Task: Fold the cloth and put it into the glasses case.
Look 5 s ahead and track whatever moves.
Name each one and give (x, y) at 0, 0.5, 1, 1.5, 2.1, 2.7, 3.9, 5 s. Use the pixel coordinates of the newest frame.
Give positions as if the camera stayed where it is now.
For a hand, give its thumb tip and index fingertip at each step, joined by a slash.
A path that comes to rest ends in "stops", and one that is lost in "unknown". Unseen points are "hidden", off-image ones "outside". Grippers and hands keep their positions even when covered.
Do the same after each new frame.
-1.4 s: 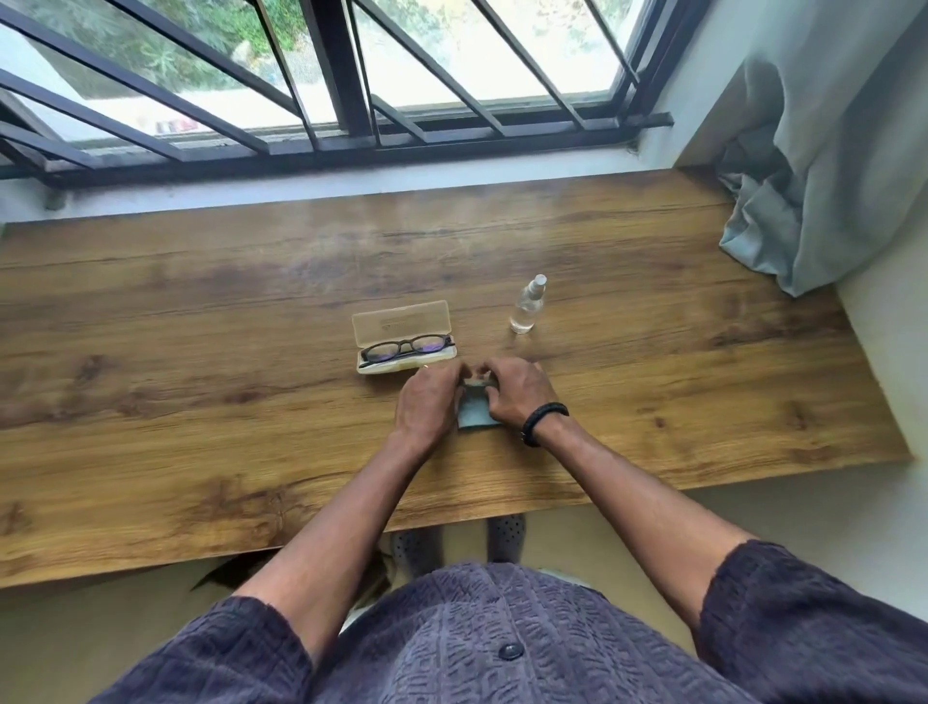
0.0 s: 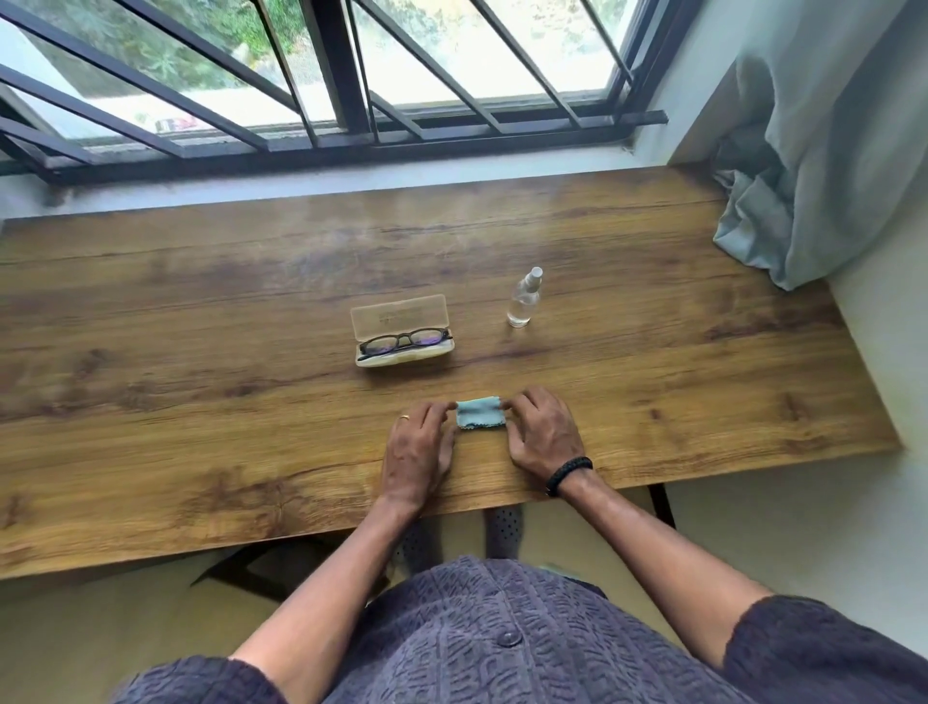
light blue cleaning cloth: (480, 412) (481, 411) (478, 413) (476, 401) (399, 337) (400, 343) (405, 355) (409, 350)
left hand: (449, 427)/(448, 406) (464, 415)/(459, 405) (460, 404)/(455, 396) (461, 403)/(457, 397) (376, 328)/(363, 322) (380, 336)/(371, 332) (401, 391)/(349, 325) (389, 383)/(355, 321)
right hand: (512, 426)/(506, 410) (504, 416)/(494, 406) (496, 402)/(493, 387) (486, 402)/(488, 396) (413, 329)/(415, 324) (410, 327)/(409, 323) (419, 338)/(424, 336) (444, 376)/(437, 308)

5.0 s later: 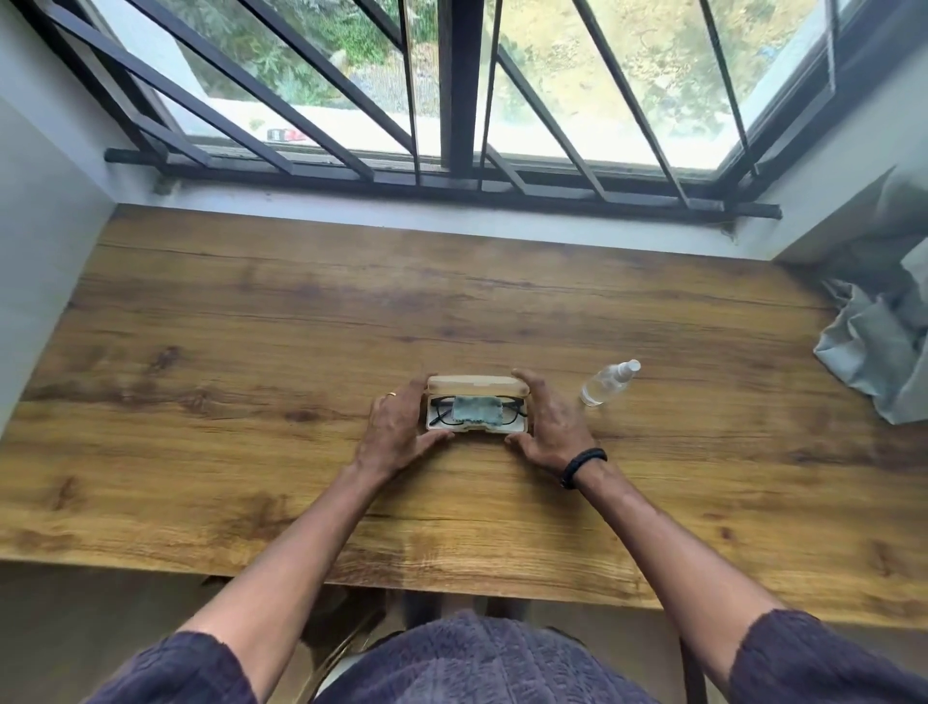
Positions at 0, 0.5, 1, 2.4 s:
small clear spray bottle: (609, 383) (609, 383) (609, 383) (552, 411)
left hand: (449, 439)/(428, 369) (446, 422)/(429, 389) (442, 425)/(428, 392) (443, 442)/(431, 396)
right hand: (506, 445)/(514, 374) (517, 429)/(507, 385) (515, 433)/(512, 385) (525, 432)/(545, 413)

